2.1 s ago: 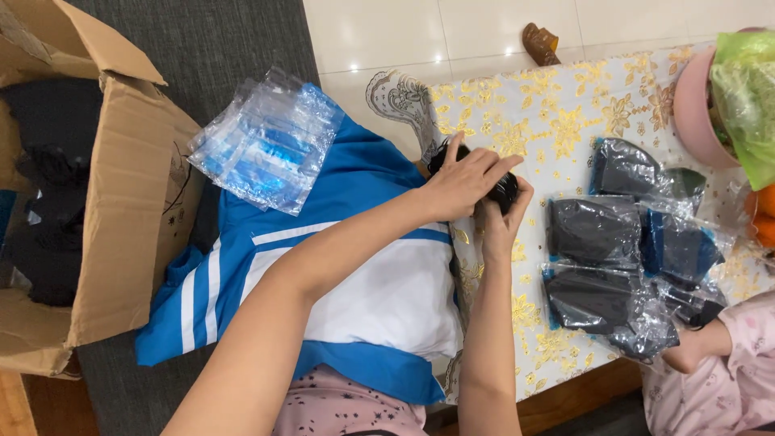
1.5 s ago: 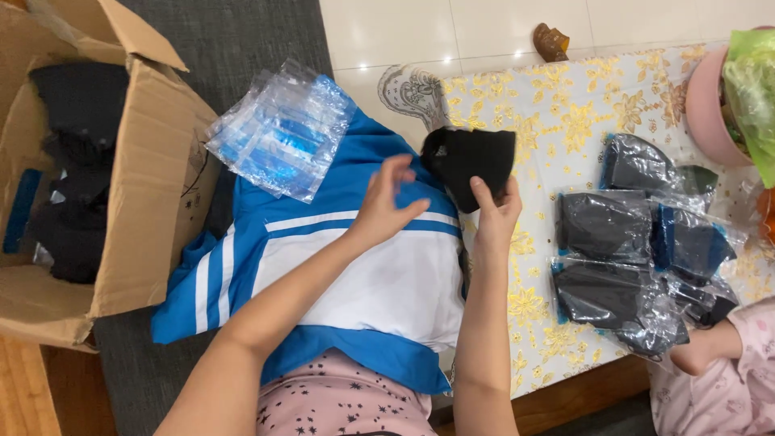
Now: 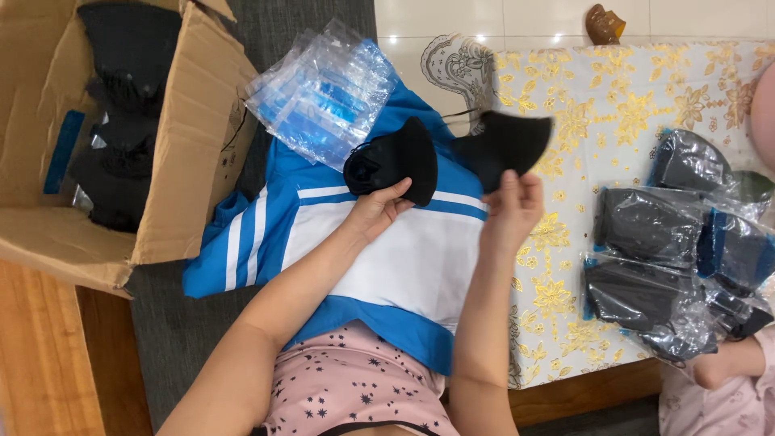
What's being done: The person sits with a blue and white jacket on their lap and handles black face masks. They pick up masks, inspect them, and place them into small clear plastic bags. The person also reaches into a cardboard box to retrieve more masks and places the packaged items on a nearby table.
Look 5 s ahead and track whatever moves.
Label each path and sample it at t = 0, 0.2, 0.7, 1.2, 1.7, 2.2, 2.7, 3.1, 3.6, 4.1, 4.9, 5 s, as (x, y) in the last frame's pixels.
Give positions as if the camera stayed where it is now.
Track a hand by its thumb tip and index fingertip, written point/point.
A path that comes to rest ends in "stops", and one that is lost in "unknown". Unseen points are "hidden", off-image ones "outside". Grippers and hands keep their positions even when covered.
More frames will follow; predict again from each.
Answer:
black face mask: (505, 147) (516, 143) (517, 142) (519, 140) (519, 140) (519, 140) (519, 140) hidden hidden hidden hidden hidden
black face mask: hidden hidden hidden hidden hidden hidden (442, 160) (516, 140) stops
right hand: (507, 174)/(515, 177) (527, 169)/(531, 172) (530, 166)/(540, 164) (499, 166)/(504, 159) (439, 168)/(446, 140) (428, 174)/(432, 176) (455, 174)/(462, 172) (530, 156)/(536, 156) (526, 158)/(545, 156) (525, 155)/(547, 155) (432, 155)/(439, 130) (431, 157)/(436, 133)

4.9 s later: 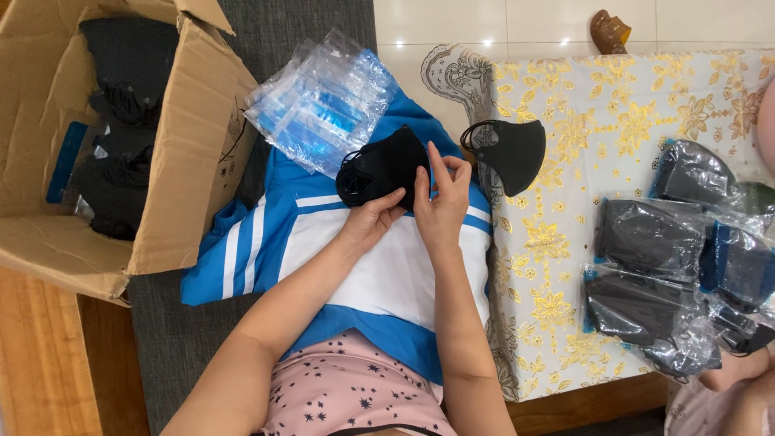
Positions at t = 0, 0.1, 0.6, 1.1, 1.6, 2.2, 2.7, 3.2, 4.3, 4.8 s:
stack of black face masks: (384, 168) (383, 167) (384, 168) (382, 167) (384, 167) (356, 153) (318, 153) (340, 187) stops
black face mask: hidden hidden hidden (520, 144) (513, 150) (502, 150) (400, 216) (403, 215) (410, 206) (410, 206)
left hand: (409, 185)/(402, 172) (410, 186)/(403, 171) (409, 188)/(401, 171) (402, 183)/(396, 172) (401, 182)/(394, 175) (376, 170)/(368, 159) (338, 169)/(331, 161) (363, 211)/(353, 196) (372, 209)/(359, 196) (368, 214)/(359, 201)
right hand: (427, 167)/(434, 143) (426, 169)/(430, 145) (426, 183)/(425, 178) (530, 161)/(533, 162) (519, 169)/(549, 163) (508, 169)/(518, 169) (414, 229)/(421, 225) (419, 224)/(438, 207) (385, 228)/(394, 202) (403, 227)/(403, 221)

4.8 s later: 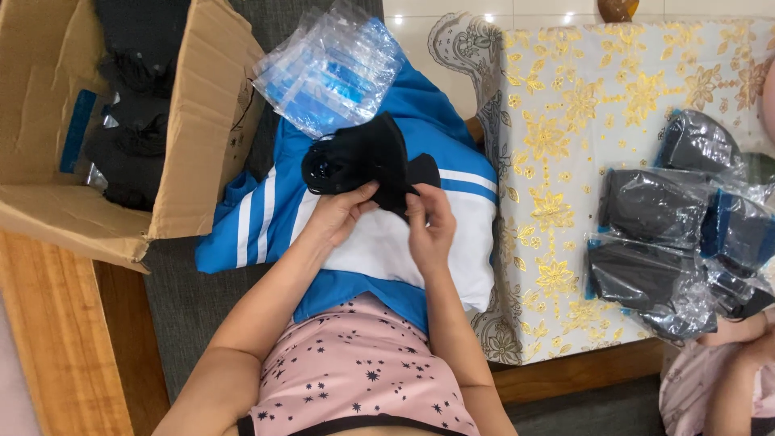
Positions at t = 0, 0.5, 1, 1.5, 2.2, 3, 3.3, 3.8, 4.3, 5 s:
stack of black face masks: (355, 157) (319, 139) (334, 150) (336, 153) (348, 161) (349, 163) (330, 151) (325, 142) (335, 149) (354, 160)
black face mask: hidden (408, 183) (410, 185) (407, 184) (415, 167) (415, 167) hidden hidden hidden hidden
black face mask: hidden hidden hidden hidden hidden hidden (409, 178) (406, 184) (408, 184) (420, 159)
left hand: (377, 184)/(367, 172) (340, 153)/(334, 148) (356, 166)/(349, 161) (360, 169)/(353, 163) (374, 179)/(363, 168) (376, 188)/(366, 174) (356, 175)/(350, 167) (346, 162)/(337, 155) (359, 168)/(349, 157) (382, 179)/(372, 167)
right hand: (413, 195)/(414, 188) (428, 207)/(432, 205) (428, 207)/(445, 195) (427, 206)/(441, 189) (402, 185)/(405, 158) (397, 195)/(395, 188) (425, 201)/(427, 198) (426, 206)/(428, 205) (425, 206)/(441, 194) (412, 176)/(409, 161)

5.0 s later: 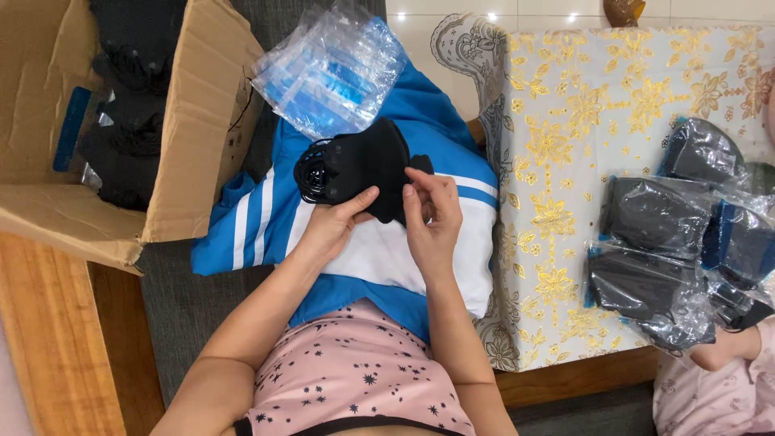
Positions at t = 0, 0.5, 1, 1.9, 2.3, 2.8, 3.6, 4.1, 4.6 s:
stack of black face masks: (352, 166) (364, 176) (359, 170) (302, 145) (325, 158) (339, 157) (372, 169) (359, 168) (305, 153)
black face mask: hidden hidden hidden (405, 183) (407, 185) (413, 182) (418, 176) (423, 170) hidden
left hand: (381, 185)/(370, 172) (390, 197)/(380, 181) (385, 192)/(373, 178) (330, 159)/(318, 151) (350, 174)/(339, 163) (367, 178)/(352, 165) (385, 192)/(376, 162) (387, 188)/(375, 169) (340, 162)/(325, 165)
right hand: (411, 184)/(408, 169) (410, 165)/(416, 137) (394, 191)/(399, 187) (423, 211)/(421, 210) (423, 211)/(428, 202) (428, 202)/(435, 190) (408, 197)/(430, 154) (406, 202)/(404, 195) (436, 183)/(439, 180)

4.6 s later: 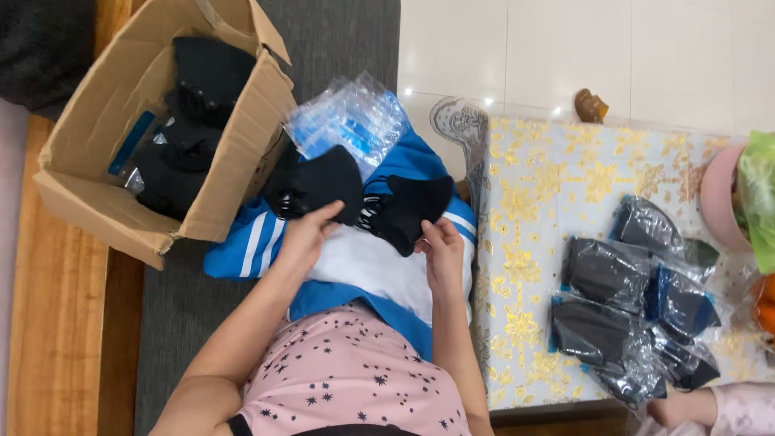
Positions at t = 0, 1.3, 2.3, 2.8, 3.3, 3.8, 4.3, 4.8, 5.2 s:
stack of black face masks: (317, 187) (349, 190) (353, 193) (336, 185) (331, 184) (347, 194) (362, 204) (365, 207) (361, 198)
black face mask: hidden hidden hidden (413, 197) (400, 214) (406, 215) (417, 199) stops
left hand: (345, 196)/(331, 199) (369, 204)/(361, 200) (377, 208)/(365, 198) (355, 204)/(344, 199) (352, 200)/(340, 195) (365, 204)/(356, 199) (381, 224)/(371, 208) stops
right hand: (422, 224)/(426, 222) (414, 222)/(419, 210) (389, 220)/(391, 215) (422, 225)/(423, 222) (415, 238)/(425, 230) (418, 230)/(425, 218) (403, 225)/(417, 198) (410, 220)/(416, 193) (390, 227)/(391, 219)

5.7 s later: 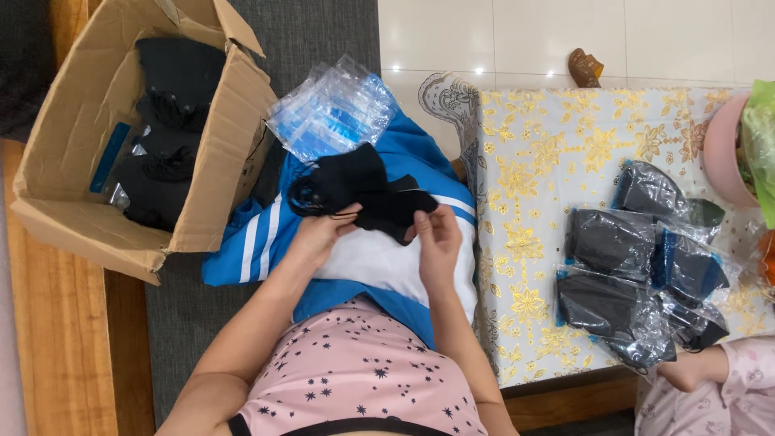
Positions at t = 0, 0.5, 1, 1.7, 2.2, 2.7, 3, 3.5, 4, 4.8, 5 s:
stack of black face masks: (339, 179) (313, 172) (329, 177) (354, 194) (359, 201) (354, 192) (330, 178) (309, 171) (324, 177) (349, 192) (357, 200)
black face mask: (400, 208) (391, 205) (397, 205) (412, 193) (412, 193) (412, 193) hidden hidden hidden hidden hidden
black face mask: hidden hidden hidden hidden hidden hidden (404, 197) (393, 204) (396, 204) (393, 214) hidden
left hand: (358, 208)/(351, 204) (336, 192)/(325, 190) (352, 196)/(342, 197) (373, 216)/(363, 201) (376, 218)/(363, 197) (378, 218)/(366, 204) (352, 203)/(343, 203) (333, 191)/(319, 184) (349, 197)/(337, 193) (373, 207)/(359, 199) (376, 218)/(361, 200)
right hand: (417, 211)/(419, 209) (411, 219)/(414, 216) (411, 221)/(426, 210) (408, 197)/(413, 176) (399, 200)/(399, 189) (393, 217)/(391, 210) (414, 211)/(415, 208) (412, 222)/(413, 217) (413, 225)/(422, 216) (392, 196)/(405, 166) (389, 189)/(399, 155)

